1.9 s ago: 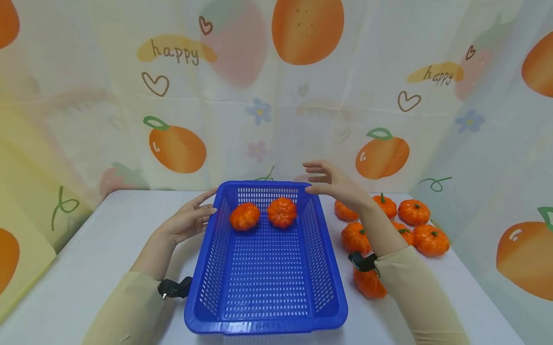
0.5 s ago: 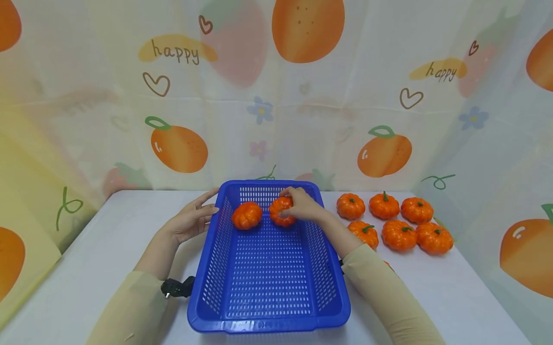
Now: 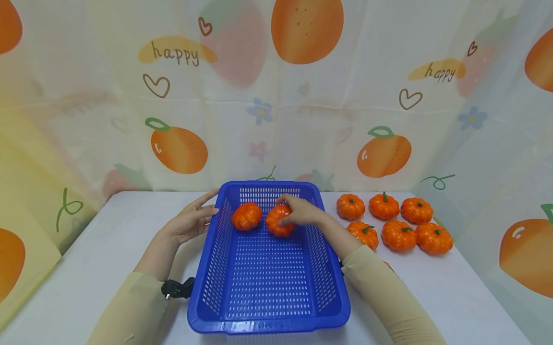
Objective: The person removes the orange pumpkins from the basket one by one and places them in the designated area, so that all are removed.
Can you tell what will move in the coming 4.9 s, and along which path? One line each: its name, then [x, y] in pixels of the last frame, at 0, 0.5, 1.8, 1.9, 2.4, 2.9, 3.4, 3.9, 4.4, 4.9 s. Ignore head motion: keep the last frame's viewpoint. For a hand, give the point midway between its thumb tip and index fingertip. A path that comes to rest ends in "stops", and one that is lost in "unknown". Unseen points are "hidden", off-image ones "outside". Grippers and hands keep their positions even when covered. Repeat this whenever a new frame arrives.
small orange pumpkin: [280, 221] [278, 221] [291, 174] [296, 171] [324, 162] [366, 158] [400, 181] [422, 223] [426, 254] [422, 271]
right hand: [272, 213] [272, 217] [294, 175] [299, 172] [331, 153] [372, 152] [403, 178] [425, 220] [424, 248] [419, 265]

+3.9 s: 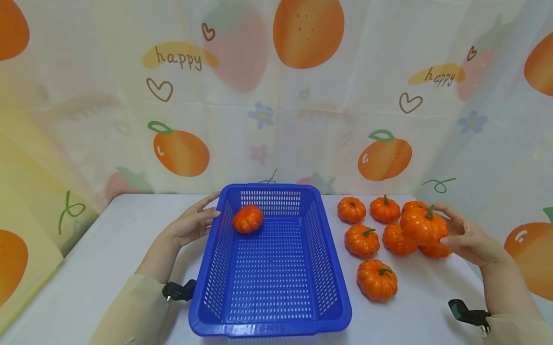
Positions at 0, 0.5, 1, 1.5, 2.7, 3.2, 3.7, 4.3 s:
small orange pumpkin: [423, 225] [428, 256] [425, 274] [421, 277] stops
right hand: [427, 223] [425, 251] [421, 268] [416, 270] [423, 243] [379, 210] [321, 170] [262, 165]

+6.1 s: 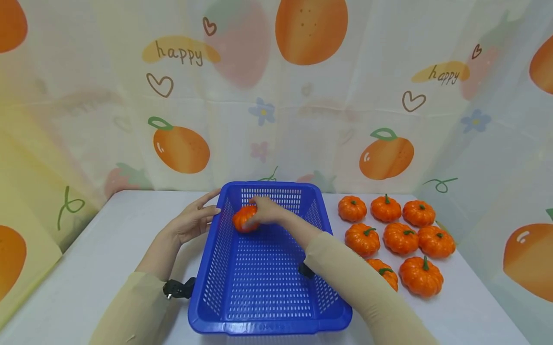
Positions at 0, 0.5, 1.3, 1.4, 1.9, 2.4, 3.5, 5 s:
small orange pumpkin: [246, 219] [248, 220] [249, 170] [250, 164] [269, 140] [301, 126] [434, 153] hidden
right hand: [241, 213] [241, 216] [245, 168] [246, 161] [266, 136] [301, 124] [430, 150] unknown

